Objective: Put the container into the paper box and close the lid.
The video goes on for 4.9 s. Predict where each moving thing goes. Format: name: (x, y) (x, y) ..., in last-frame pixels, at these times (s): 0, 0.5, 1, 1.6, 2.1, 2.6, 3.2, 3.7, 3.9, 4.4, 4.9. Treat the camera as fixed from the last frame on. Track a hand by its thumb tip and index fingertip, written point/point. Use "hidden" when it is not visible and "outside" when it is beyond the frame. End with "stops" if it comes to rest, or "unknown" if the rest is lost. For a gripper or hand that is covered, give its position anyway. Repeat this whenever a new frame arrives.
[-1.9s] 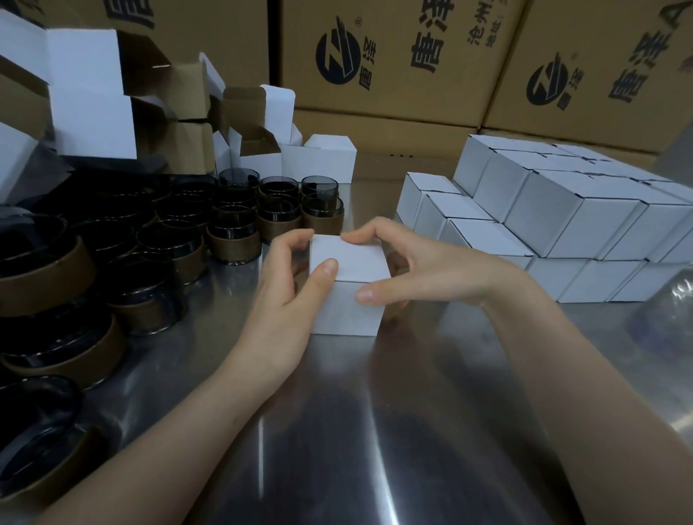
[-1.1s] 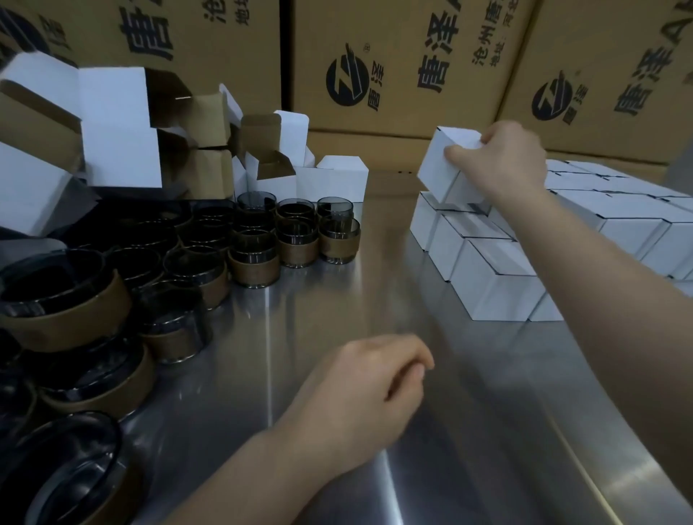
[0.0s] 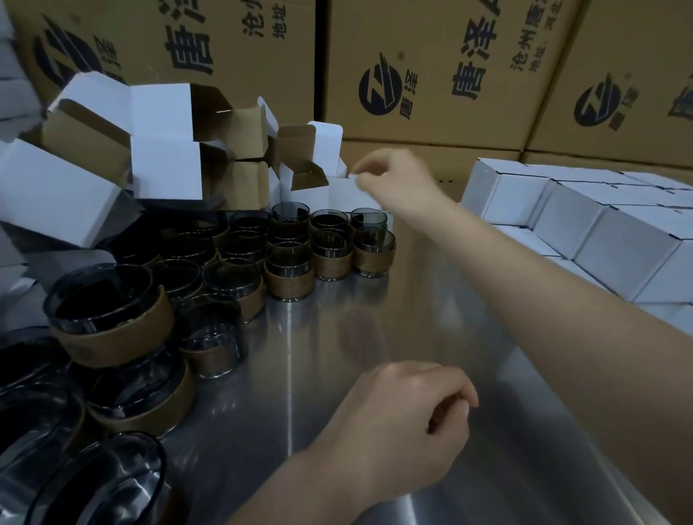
white paper box: (179, 171) (179, 171) hidden hidden (404, 287) (389, 314) (361, 308) (358, 302) (359, 302) (366, 304) (373, 312)
dark glass cup with brown sleeve: (374, 252) (374, 252) (374, 252) (374, 252) (374, 252) (374, 252) (374, 252) (393, 248) (406, 228) (436, 219) (387, 251)

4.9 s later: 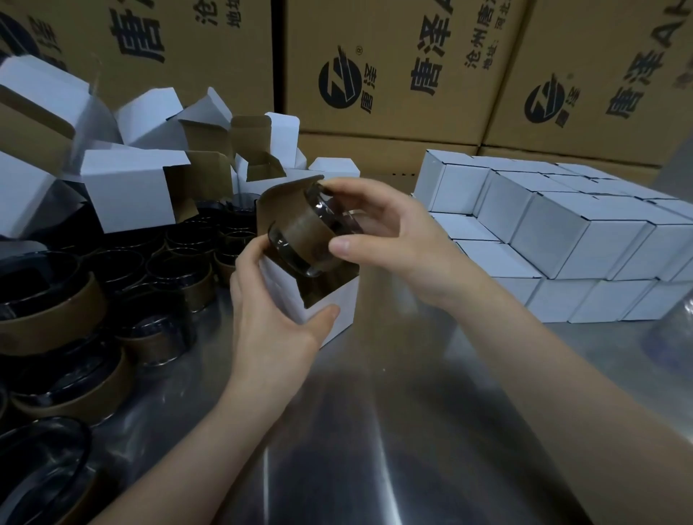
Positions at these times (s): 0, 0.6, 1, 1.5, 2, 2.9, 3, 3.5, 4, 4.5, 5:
white paper box: (316, 294) (321, 300) (324, 302) (326, 302) (328, 301) (335, 306) (335, 307) (329, 309) stops
dark glass cup with brown sleeve: (310, 229) (325, 258) (322, 267) (319, 280) (320, 284) (339, 285) (339, 285) (339, 285) hidden hidden hidden
left hand: (339, 307)/(280, 230) (341, 314)/(284, 239) (345, 314)/(285, 235) (346, 315)/(292, 234) (347, 315)/(294, 233) (306, 266)/(314, 234) (311, 271)/(312, 236) (306, 280)/(302, 230) (296, 286)/(318, 275) (355, 311)/(321, 271) (341, 286)/(318, 267)
right hand: (330, 241)/(324, 187) (326, 277)/(315, 217) (321, 291)/(306, 235) (320, 299)/(314, 257) (326, 288)/(329, 265) (338, 251)/(331, 236) (336, 253)/(329, 238) (343, 259)/(327, 243) (348, 259)/(328, 249) (351, 273)/(330, 259) (347, 283)/(330, 258)

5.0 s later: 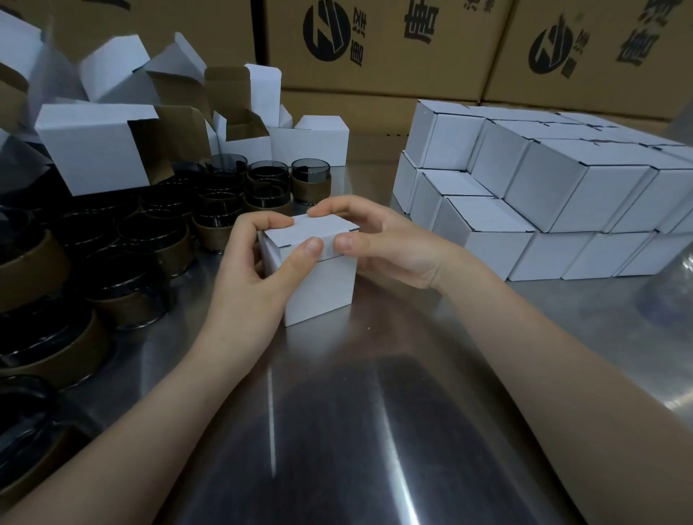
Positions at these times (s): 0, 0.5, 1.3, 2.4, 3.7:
white paper box: (310, 270) (310, 270) (310, 269) (310, 266) (463, 141)
left hand: (318, 240)/(295, 222) (316, 242)/(295, 223) (301, 248)/(296, 231) (307, 247)/(264, 200) (396, 355)/(421, 363)
right hand: (328, 239)/(310, 214) (326, 244)/(310, 215) (330, 235)/(312, 219) (312, 258)/(292, 205) (454, 113)/(472, 98)

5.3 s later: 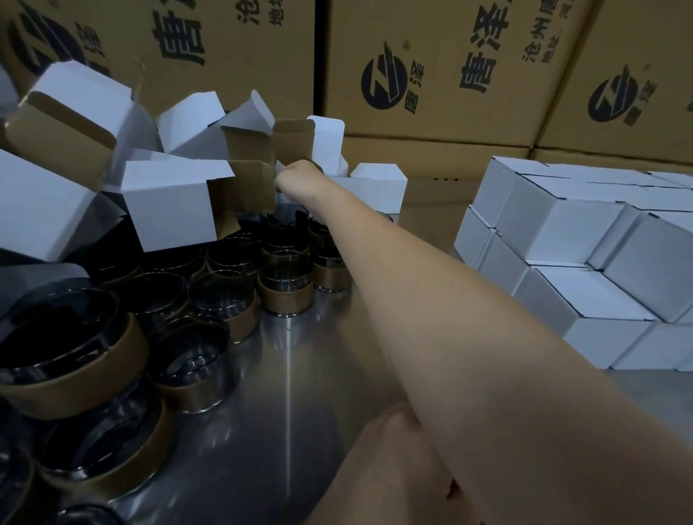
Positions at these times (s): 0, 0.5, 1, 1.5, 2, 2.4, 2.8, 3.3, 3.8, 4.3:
white paper box: hidden hidden hidden (373, 286) (347, 297) (342, 301) (340, 302) (344, 304) (350, 308) (365, 315)
dark glass cup with brown sleeve: (375, 234) (375, 234) (375, 234) (375, 234) (375, 234) (375, 234) (375, 234) (376, 234) (417, 241) (449, 263)

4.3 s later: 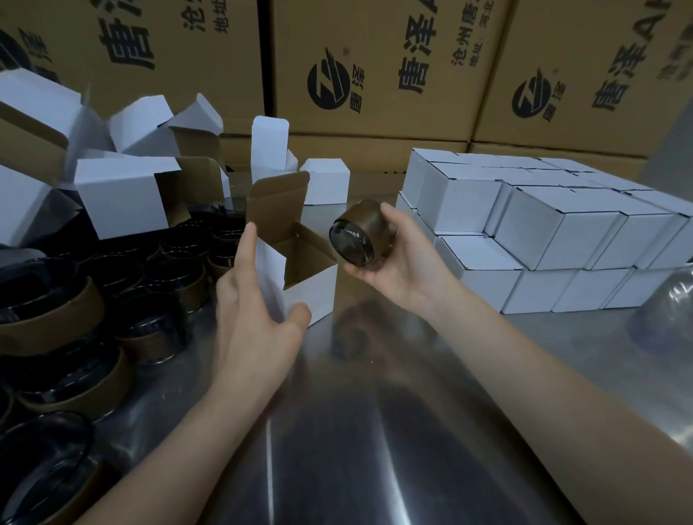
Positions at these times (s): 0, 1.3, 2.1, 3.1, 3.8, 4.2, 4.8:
white paper box: (293, 276) (311, 294) (316, 298) (317, 298) (321, 292) (320, 296) (315, 300)
dark glass cup with brown sleeve: (362, 233) (314, 237) (317, 256) (316, 281) stops
left hand: (304, 301)/(247, 220) (331, 304)/(278, 240) (336, 309)/(287, 241) (331, 306)/(284, 238) (326, 302)/(299, 236) (312, 272)/(309, 246) (296, 280)/(268, 220)
right hand: (370, 208)/(356, 216) (318, 240)/(322, 191) (319, 270)/(317, 241) (308, 286)/(317, 266) (362, 216)/(344, 198) (336, 243)/(331, 233) (323, 268)/(318, 237)

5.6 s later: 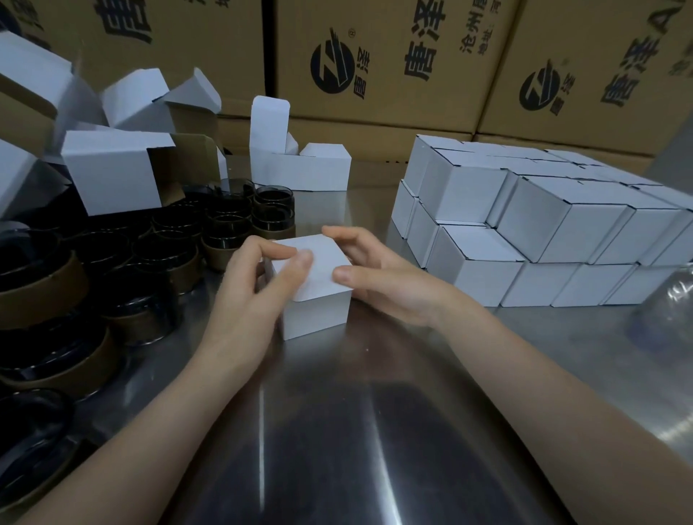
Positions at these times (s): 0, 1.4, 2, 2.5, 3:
left hand: (309, 257)/(299, 264) (324, 267)/(296, 249) (302, 261)/(296, 256) (304, 272)/(298, 256) (309, 261)/(279, 220)
right hand: (330, 272)/(318, 236) (332, 268)/(319, 239) (331, 257)/(320, 245) (330, 270)/(318, 246) (326, 267)/(317, 242)

